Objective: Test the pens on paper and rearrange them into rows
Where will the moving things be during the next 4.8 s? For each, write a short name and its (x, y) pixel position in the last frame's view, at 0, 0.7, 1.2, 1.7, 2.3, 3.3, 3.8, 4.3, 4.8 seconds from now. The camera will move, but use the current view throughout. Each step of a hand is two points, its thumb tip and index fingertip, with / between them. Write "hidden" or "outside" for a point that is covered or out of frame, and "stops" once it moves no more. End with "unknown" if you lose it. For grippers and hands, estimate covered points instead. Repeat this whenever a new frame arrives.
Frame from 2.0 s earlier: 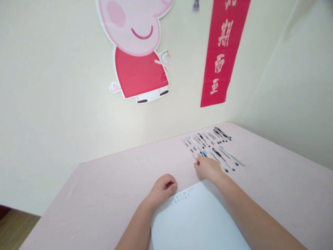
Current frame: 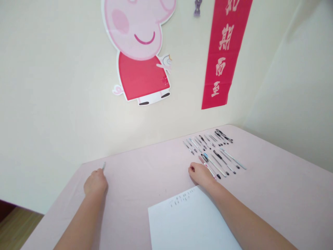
clear gel pen with grey grip: (188, 147) (188, 147) (183, 152) (169, 162) (119, 164) (110, 165) stops
clear gel pen with grey grip: (191, 146) (191, 146) (191, 146) (191, 146) (191, 146) (181, 153) (168, 166) (136, 162) (116, 163)
left hand: (101, 176)/(102, 176) (101, 175)/(102, 176) (151, 171)/(154, 167) (169, 171)/(170, 172) (118, 171)/(118, 171) (160, 169)/(163, 164) (171, 173)/(172, 176) (136, 171)/(137, 170) (115, 171)/(117, 169)
right hand: (191, 168)/(191, 172) (195, 158)/(195, 158) (187, 158)/(190, 158) (177, 176)/(177, 174) (192, 166)/(190, 168) (184, 161)/(186, 161) (174, 178)/(175, 176) (180, 173)/(182, 172) (185, 170)/(187, 172)

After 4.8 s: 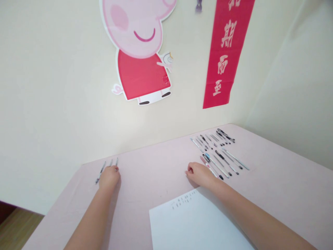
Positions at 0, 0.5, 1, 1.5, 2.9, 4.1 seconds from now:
white patterned pen: (196, 144) (195, 144) (187, 146) (163, 165) (121, 163) (120, 166)
clear-capped pen with black end: (201, 143) (201, 143) (201, 143) (201, 143) (201, 143) (188, 147)
left hand: (115, 171)/(118, 170) (119, 168)/(120, 166) (148, 169)/(149, 165) (165, 176)/(169, 170) (122, 173)/(125, 172) (162, 177)/(168, 172)
right hand: (187, 171)/(189, 172) (199, 154)/(199, 153) (194, 153)/(193, 153) (171, 172)/(171, 172) (201, 156)/(199, 157) (196, 153)/(193, 153)

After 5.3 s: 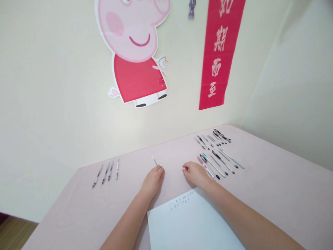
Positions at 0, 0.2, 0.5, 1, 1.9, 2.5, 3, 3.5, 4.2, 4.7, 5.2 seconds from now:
clear-capped pen with black end: (156, 162) (142, 163) (128, 164) (123, 164) (122, 166) stops
pink and white pen: (206, 167) (206, 167) (206, 167) (206, 167) (197, 167) (189, 167) (157, 164) (130, 165) (128, 162) (127, 166) (127, 166)
white pen with black cap: (210, 167) (210, 167) (210, 167) (210, 167) (210, 167) (210, 167) (210, 167) (210, 167) (207, 164) (202, 167) (186, 174)
left hand: (163, 174)/(166, 173) (148, 173)/(150, 168) (131, 175)/(136, 168) (125, 176)/(130, 171) (176, 186)/(182, 179) (187, 182)/(189, 175) (156, 174)/(158, 169) (129, 175)/(130, 172) (131, 171)/(128, 168) (168, 178)/(167, 172) (188, 187)/(192, 184)
right hand: (185, 169)/(183, 168) (185, 169)/(184, 168) (186, 168)/(184, 168) (188, 166)/(187, 166) (197, 172)/(198, 172) (190, 177)/(188, 178) (186, 179)/(184, 177) (186, 178)/(184, 177) (207, 163)/(207, 163) (206, 171)/(205, 170) (189, 171)/(190, 173)

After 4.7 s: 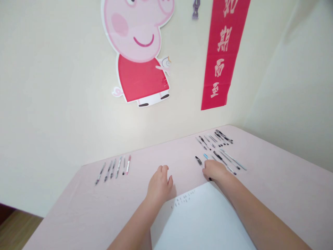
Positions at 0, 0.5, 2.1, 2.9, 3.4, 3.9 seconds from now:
white pen with black cap: (203, 167) (188, 174) (136, 160) stops
white pen with blue cap: (207, 158) (207, 158) (207, 158) (204, 163) (185, 175) (173, 180)
left hand: (169, 177)/(169, 171) (189, 186)/(193, 184) (138, 168)/(141, 169) (174, 184)/(176, 176) (190, 187)/(190, 186) (181, 191)/(180, 188)
right hand: (207, 171)/(206, 171) (191, 171)/(191, 173) (193, 169)/(192, 171) (208, 165)/(207, 165) (187, 173)/(187, 174) (191, 170)/(189, 171)

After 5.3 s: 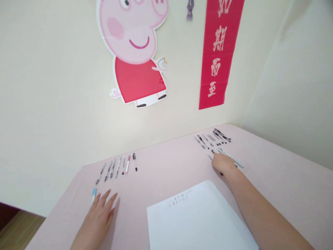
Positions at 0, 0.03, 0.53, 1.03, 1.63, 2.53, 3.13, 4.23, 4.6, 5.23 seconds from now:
clear-capped pen with black end: (212, 159) (211, 159) (187, 173) (167, 172) (130, 190) (98, 200) (99, 195) (98, 205) stops
gel pen with black cap and grip: (213, 152) (213, 152) (213, 152) (213, 152) (213, 152) (213, 152) (213, 153) (183, 172) (183, 169) (121, 190)
left hand: (112, 208)/(117, 196) (116, 206)/(122, 194) (183, 189)/(187, 186) (174, 189)/(177, 189) (130, 209)/(136, 203) (99, 211)/(101, 205) (97, 207)/(101, 201) (177, 182)/(179, 177) (178, 176)/(180, 176) (119, 202)/(120, 201)
right hand: (215, 162)/(214, 161) (215, 163)/(213, 162) (186, 171)/(189, 173) (186, 170)/(186, 174) (186, 171)/(186, 174) (188, 169)/(188, 173) (214, 157)/(214, 157) (183, 173)/(185, 176) (188, 169)/(188, 173) (189, 168)/(189, 171)

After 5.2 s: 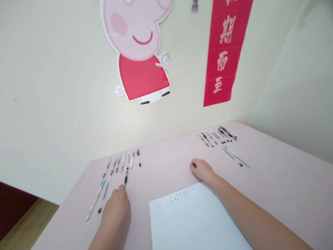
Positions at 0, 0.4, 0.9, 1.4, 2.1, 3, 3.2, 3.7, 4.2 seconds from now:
gel pen with black cap and grip: (125, 183) (112, 191) stops
clear-capped pen with black end: (232, 157) (232, 157) (223, 158) (215, 159) (169, 170) (121, 184) (121, 183) (121, 180) (122, 188)
left hand: (123, 194)/(125, 193) (111, 201)/(113, 200) (114, 194)/(112, 193) (154, 193)/(155, 186) (182, 184)/(182, 180) (123, 198)/(128, 197) (121, 198)/(127, 196) (127, 194)/(131, 192) (152, 195)/(158, 191)
right hand: (192, 165)/(192, 169) (193, 166)/(192, 169) (220, 154)/(221, 153) (220, 163)/(219, 162) (185, 171)/(184, 173) (186, 170)/(185, 172) (187, 170)/(185, 172) (203, 151)/(201, 150) (207, 146)/(205, 145)

